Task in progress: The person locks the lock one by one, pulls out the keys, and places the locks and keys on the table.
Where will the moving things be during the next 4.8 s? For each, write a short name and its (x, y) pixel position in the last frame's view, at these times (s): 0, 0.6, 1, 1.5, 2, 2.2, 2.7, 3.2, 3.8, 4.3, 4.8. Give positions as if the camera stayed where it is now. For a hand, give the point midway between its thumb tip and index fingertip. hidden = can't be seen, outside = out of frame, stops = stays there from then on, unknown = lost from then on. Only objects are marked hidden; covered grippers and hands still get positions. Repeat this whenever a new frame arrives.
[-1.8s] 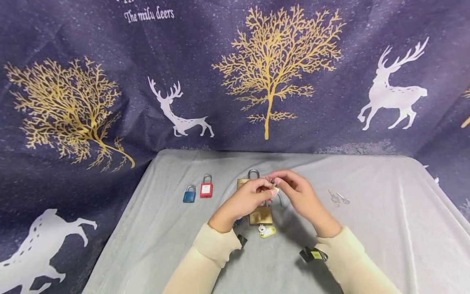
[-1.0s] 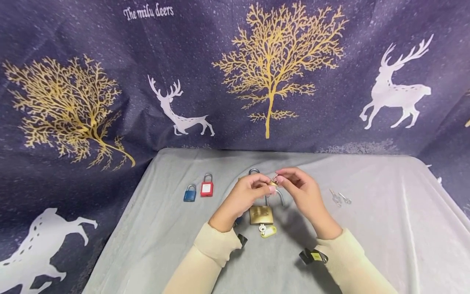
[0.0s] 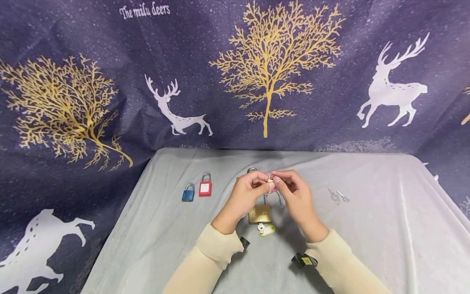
small brass padlock: (270, 180) (271, 182) (275, 181) (274, 181) (264, 174) stops
small silver key: hidden (269, 195) (273, 194) (269, 189) (266, 183) (267, 181) (270, 178) stops
left hand: (272, 185) (273, 186) (275, 186) (276, 187) (266, 175) stops

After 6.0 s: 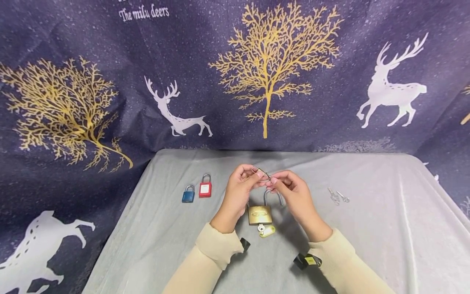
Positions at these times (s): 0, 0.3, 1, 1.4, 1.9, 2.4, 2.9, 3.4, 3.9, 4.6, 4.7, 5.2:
small brass padlock: (261, 172) (256, 170) (230, 171) (217, 178) (211, 193) (207, 206) (207, 209) (207, 212) hidden hidden hidden hidden
small silver key: (269, 178) (270, 175) (286, 172) (293, 173) (302, 176) (313, 178) (323, 182) (331, 184) (336, 190) (335, 211) stops
left hand: (259, 172) (254, 170) (231, 169) (219, 178) (211, 193) (207, 210) (206, 214) (203, 210) (220, 213) (232, 220) stops
right hand: (271, 180) (273, 179) (288, 176) (296, 178) (305, 180) (316, 181) (325, 184) (333, 187) (341, 194) (338, 211) (338, 212) (340, 215)

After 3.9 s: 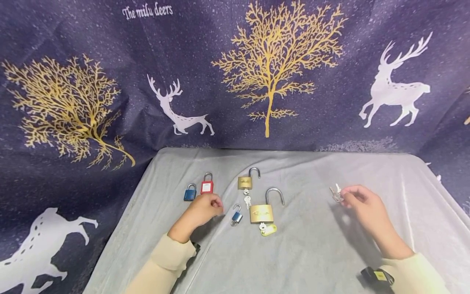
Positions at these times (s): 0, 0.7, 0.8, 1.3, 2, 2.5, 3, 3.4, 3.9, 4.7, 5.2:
small silver key: (339, 189) (337, 211) (337, 210) (337, 213) (337, 212) hidden hidden hidden (339, 212) stops
small blue padlock: (236, 216) (238, 216) (238, 216) (239, 215) (239, 215) (241, 203) (251, 194) (261, 193) (268, 191) (270, 182) (271, 181)
left hand: (221, 211) (234, 219) (233, 219) (234, 222) (235, 222) (238, 211) (249, 202) (262, 200) (267, 199) (272, 187) (274, 186)
right hand: (343, 193) (340, 210) (340, 211) (342, 214) (343, 210) (330, 199) (315, 194) (291, 187) (269, 180) (273, 171) (274, 171)

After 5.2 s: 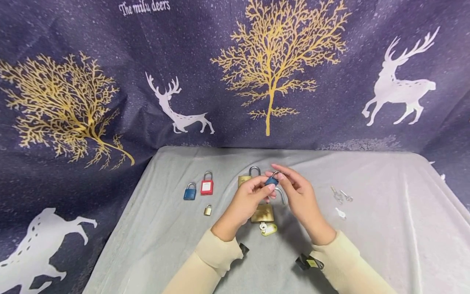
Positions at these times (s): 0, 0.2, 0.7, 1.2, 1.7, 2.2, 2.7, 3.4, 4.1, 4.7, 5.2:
small blue padlock: (272, 180) (272, 181) (273, 182) (273, 180) (272, 181) (267, 176) (264, 175) (264, 175) (262, 173) (259, 172) (253, 169)
small silver key: hidden hidden hidden hidden (274, 194) (276, 182) (271, 182) (273, 180) (271, 180) (275, 178) (276, 177)
left hand: (275, 186) (275, 187) (276, 189) (275, 186) (276, 185) (268, 179) (265, 176) (265, 177) (262, 176) (259, 174) (252, 169)
right hand: (275, 171) (275, 172) (276, 176) (274, 173) (272, 172) (272, 177) (270, 183) (271, 182) (270, 181) (272, 177) (279, 174)

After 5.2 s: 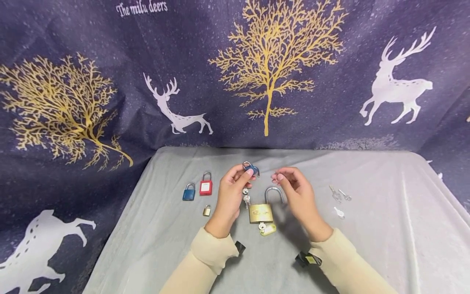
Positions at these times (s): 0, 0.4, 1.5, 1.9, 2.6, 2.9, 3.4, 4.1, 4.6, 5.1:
small blue padlock: (251, 169) (233, 167) (199, 184) (193, 200) (192, 212) stops
small silver key: (275, 177) (285, 173) (321, 174) (326, 177) (336, 182) (339, 185) (345, 189) (348, 202) (348, 211) (346, 211)
left hand: (250, 170) (234, 168) (198, 183) (192, 200) (190, 214) (188, 214) (187, 206) (211, 195) (237, 197) (252, 206)
right hand: (277, 174) (287, 172) (321, 176) (326, 179) (337, 183) (341, 184) (347, 189) (348, 204) (348, 213) (349, 213)

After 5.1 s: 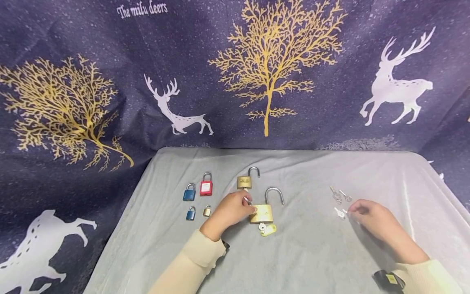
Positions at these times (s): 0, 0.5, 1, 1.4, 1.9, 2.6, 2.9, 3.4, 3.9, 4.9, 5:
large brass padlock: (261, 213) (261, 214) (262, 214) (261, 213) (263, 213) (272, 205) (273, 198) (273, 190) (272, 186) (278, 195) (278, 195)
keys with yellow tag: (267, 229) (267, 229) (267, 229) (267, 229) (268, 230) (271, 224) (270, 216) (268, 206) (267, 201) (271, 210) (270, 212)
left hand: (252, 207) (257, 212) (257, 216) (257, 216) (260, 216) (269, 208) (270, 200) (272, 189) (273, 182) (285, 190) (286, 189)
right hand: (349, 213) (348, 204) (338, 194) (327, 191) (307, 185) (289, 179) (288, 173) (285, 166) (283, 158) (286, 162) (287, 162)

